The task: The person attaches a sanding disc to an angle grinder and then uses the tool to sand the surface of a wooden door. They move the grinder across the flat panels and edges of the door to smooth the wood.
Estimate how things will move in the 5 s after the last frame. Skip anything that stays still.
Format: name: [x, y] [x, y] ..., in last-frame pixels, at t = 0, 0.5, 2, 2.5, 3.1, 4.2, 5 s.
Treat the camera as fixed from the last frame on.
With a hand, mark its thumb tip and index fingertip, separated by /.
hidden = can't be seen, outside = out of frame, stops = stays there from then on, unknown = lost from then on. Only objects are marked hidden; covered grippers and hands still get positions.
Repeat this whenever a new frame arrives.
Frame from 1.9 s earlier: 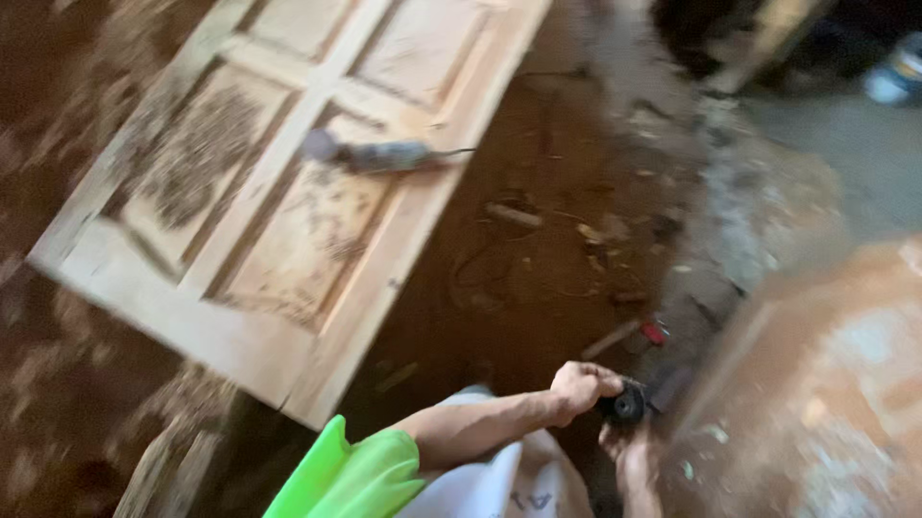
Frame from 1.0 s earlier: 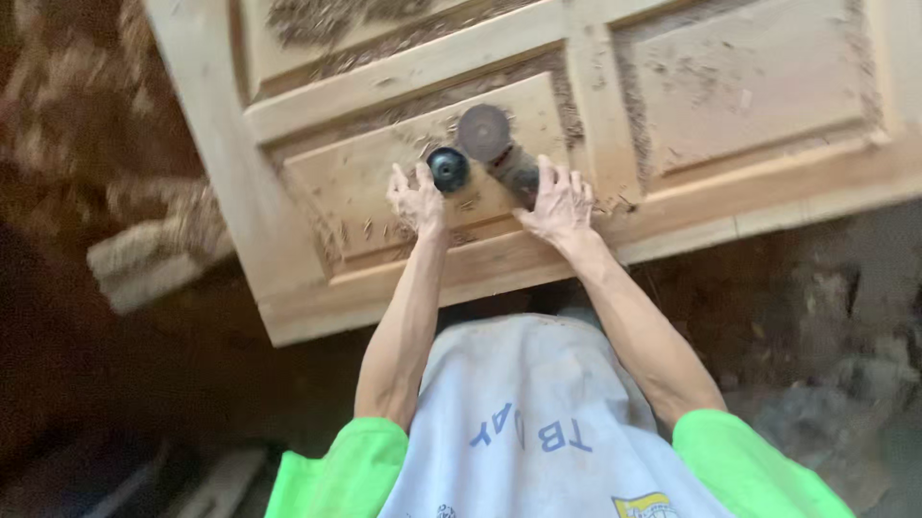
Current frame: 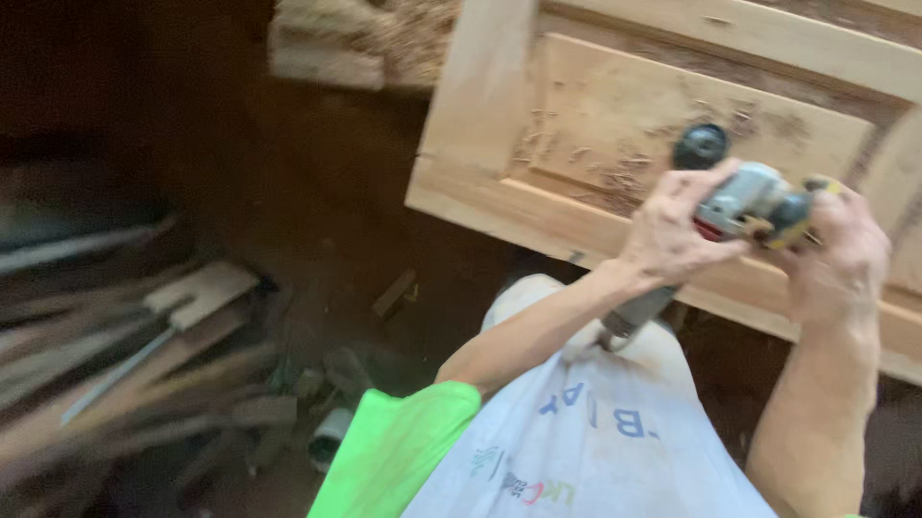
angle grinder: [691, 242] [706, 227] [705, 220] [705, 215] [683, 222] [706, 218] [668, 207]
yellow-rimmed sanding disc: [800, 214] outside [856, 162] [871, 115] stops
black-backed sanding disc: [702, 147] [702, 147] hidden hidden [752, 185] [790, 145] [750, 168]
left hand: [746, 249]/[729, 168] [743, 232]/[746, 164] [747, 197]/[719, 141] [738, 186]/[703, 135] [707, 180]/[655, 144] [760, 184]/[726, 132] [709, 187]/[688, 132]
right hand: [825, 199]/[806, 176] [810, 216]/[845, 171] [803, 242]/[842, 209] [756, 228]/[771, 220] [727, 199]/[782, 167] [828, 169]/[817, 153] [774, 172]/[766, 187]

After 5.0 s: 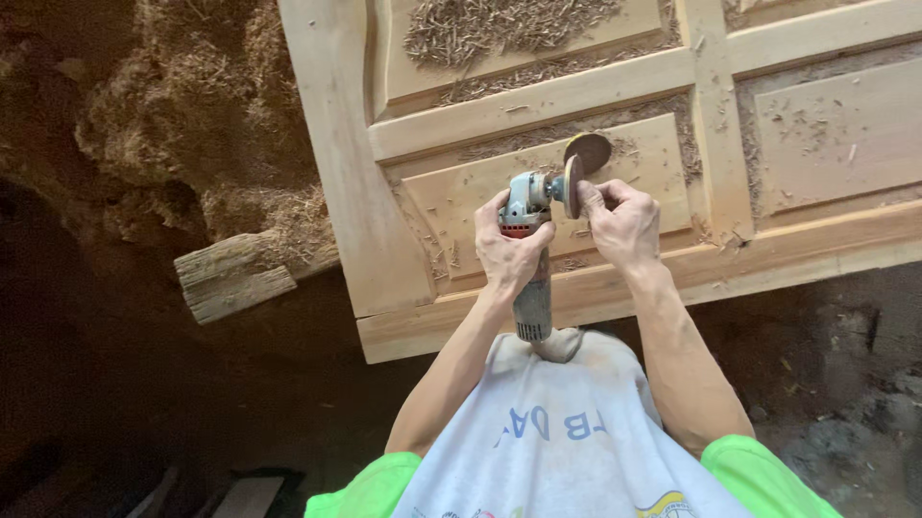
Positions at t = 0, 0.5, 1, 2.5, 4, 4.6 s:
angle grinder: [529, 256] [531, 237] [533, 237] [547, 251] [652, 210] [549, 317]
yellow-rimmed sanding disc: [588, 151] [588, 151] [603, 138] [163, 96] [163, 96] hidden
black-backed sanding disc: [571, 187] [568, 165] [556, 163] [591, 184] [641, 143] [529, 270]
left hand: [547, 225]/[509, 192] [549, 207]/[508, 175] [544, 201]/[499, 176] [574, 377]/[595, 345] [694, 282]/[626, 240] [581, 375]/[543, 347]
right hand: [585, 188]/[588, 197] [624, 168]/[600, 165] [620, 152]/[619, 126] [525, 298]/[534, 250] [663, 220]/[639, 198] [523, 331]/[546, 315]

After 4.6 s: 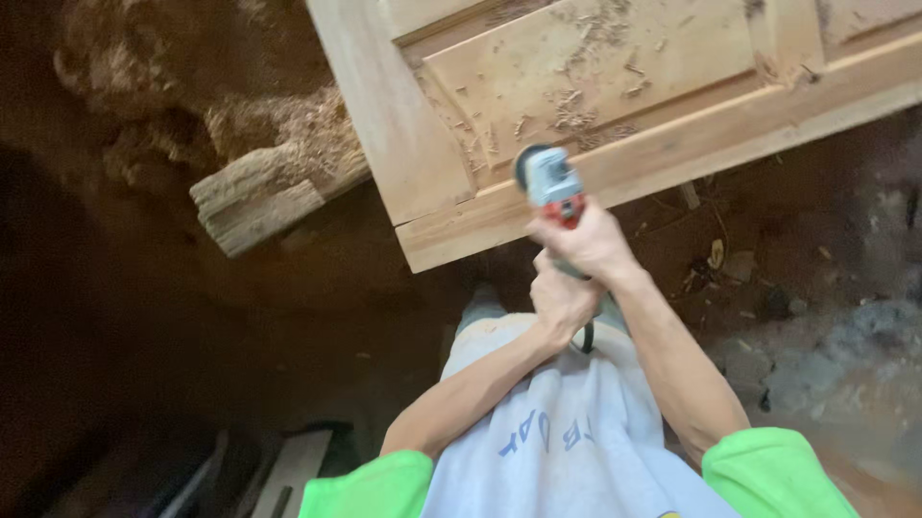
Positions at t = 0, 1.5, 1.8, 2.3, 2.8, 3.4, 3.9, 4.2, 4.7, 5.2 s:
angle grinder: [562, 213] [484, 255] [447, 270] [516, 243] [447, 275] [615, 229] [784, 206] [754, 207] [568, 259] [712, 259]
black-backed sanding disc: [534, 164] [463, 227] [426, 243] [493, 217] [428, 249] [601, 195] [768, 154] [737, 171] [556, 229] [693, 211]
left hand: [605, 267]/[559, 251] [524, 281]/[482, 251] [494, 290]/[470, 250] [556, 284]/[549, 239] [491, 295]/[477, 259] [671, 265]/[674, 222] [869, 224]/[863, 187] [821, 250]/[822, 210] [631, 281]/[629, 245] [769, 281]/[767, 250]
right hand: [536, 228]/[559, 214] [491, 253]/[503, 249] [457, 275]/[465, 268] [526, 242]/[531, 237] [460, 283]/[471, 273] [620, 243]/[627, 236] [807, 226]/[821, 212] [752, 227]/[749, 210] [571, 289]/[580, 277] [721, 241]/[711, 229]

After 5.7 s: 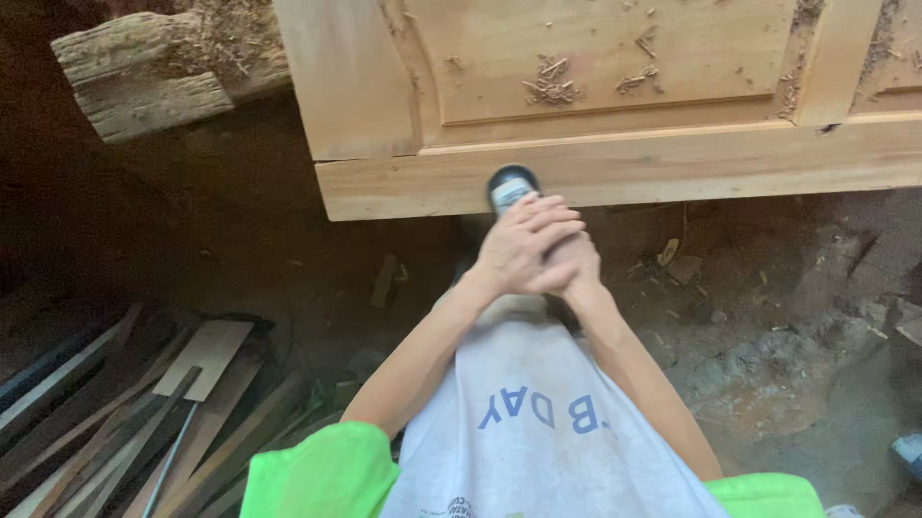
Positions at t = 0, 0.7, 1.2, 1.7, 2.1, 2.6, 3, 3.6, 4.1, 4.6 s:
angle grinder: [524, 219] [640, 215] [732, 244] [491, 205] [499, 197] [736, 225] [899, 239] [813, 241] [749, 248] [857, 248]
black-backed sanding disc: [511, 186] [630, 179] [729, 189] [480, 177] [494, 170] [731, 157] [908, 155] [813, 193] [749, 192] [868, 183]
left hand: [571, 269]/[577, 227] [689, 274]/[703, 231] [784, 291]/[792, 253] [538, 249]/[538, 205] [535, 219]/[542, 201] [787, 208]/[795, 200] outside [811, 34]/outside [708, 28]/outside [706, 81]/outside
right hand: [532, 249]/[543, 218] [626, 241]/[645, 225] [746, 226]/[754, 211] [505, 236]/[521, 225] [506, 234]/[521, 223] [706, 232]/[746, 210] [865, 231]/[889, 220] [796, 260]/[830, 225] [728, 255]/[764, 230] [839, 241]/[869, 231]

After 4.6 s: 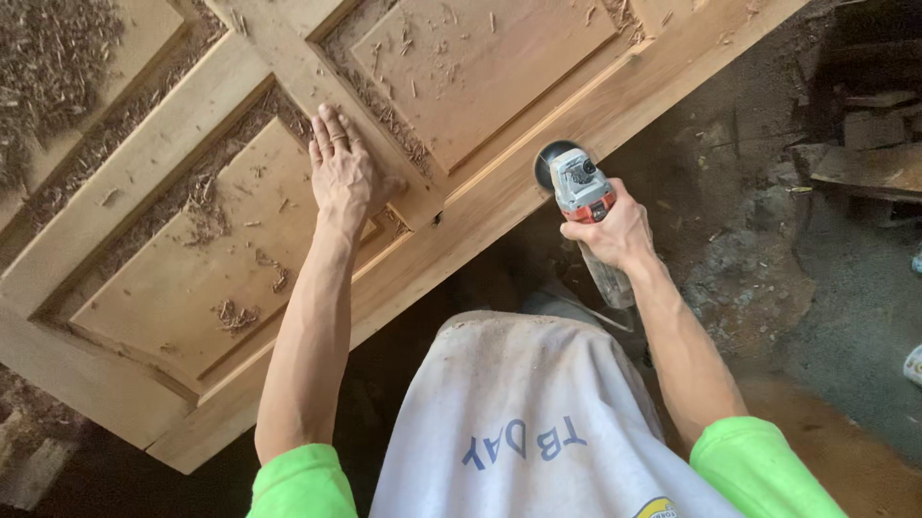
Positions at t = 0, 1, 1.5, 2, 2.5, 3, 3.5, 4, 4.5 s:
angle grinder: [591, 216] [586, 246] [527, 257] [607, 225] [606, 211] [467, 274] [607, 182] [688, 128] [539, 246]
black-backed sanding disc: [558, 165] [555, 206] [501, 218] [572, 178] [576, 160] [435, 239] [568, 130] [658, 69] [511, 210]
left hand: [397, 177]/[337, 109] [394, 171]/[342, 96] [377, 147]/[357, 100] [369, 143]/[359, 99] [388, 138]/[374, 95] [406, 131]/[387, 89] [419, 184]/[342, 119] [411, 182]/[327, 114] [356, 137]/[343, 91]
right hand: [566, 227]/[597, 190] [564, 266]/[596, 227] [515, 282]/[541, 234] [580, 238]/[611, 198] [579, 216]/[612, 185] [457, 298]/[474, 244] [580, 192]/[608, 155] [660, 130]/[668, 103] [531, 272]/[549, 220]

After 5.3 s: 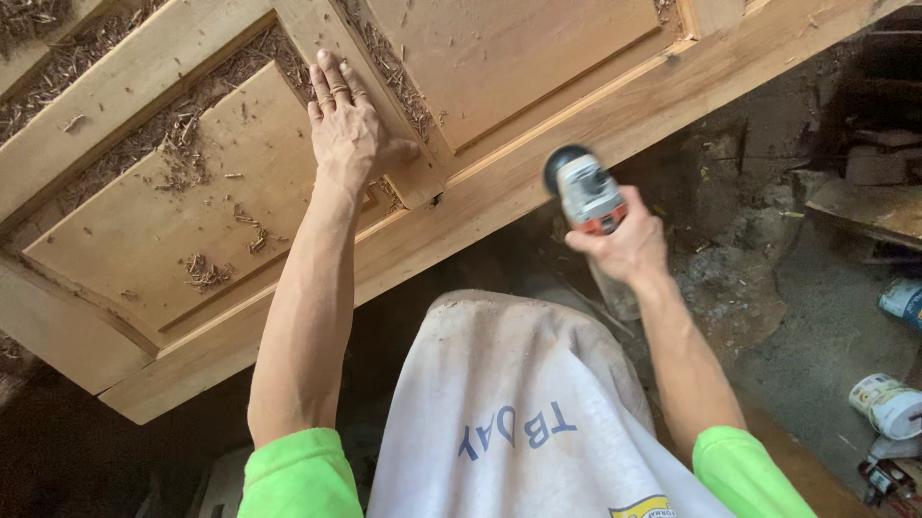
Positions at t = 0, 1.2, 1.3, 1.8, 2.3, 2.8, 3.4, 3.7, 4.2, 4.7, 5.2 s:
angle grinder: [599, 219] [620, 180] [648, 169] [477, 247] [499, 252] [734, 101] [744, 95] [548, 195] [646, 168] [545, 243] [517, 252]
black-backed sanding disc: [569, 168] [587, 122] [622, 107] [446, 205] [471, 211] [698, 46] [704, 38] [521, 158] [605, 112] [507, 214] [485, 224]
left hand: [415, 152]/[338, 66] [426, 154]/[349, 62] [429, 150]/[349, 60] [426, 130]/[370, 62] [426, 140]/[363, 69] [391, 122]/[306, 69] [374, 116]/[298, 73] [444, 206]/[426, 196] [422, 199]/[369, 190] [408, 182]/[372, 155] [411, 176]/[375, 146]
right hand: [571, 236]/[609, 194] [592, 190]/[626, 148] [617, 172]/[645, 139] [459, 275]/[489, 225] [481, 276]/[515, 228] [707, 118]/[740, 79] [713, 112]/[740, 65] [550, 223]/[561, 167] [614, 180]/[646, 131] [537, 273]/[551, 219] [518, 282]/[529, 228]

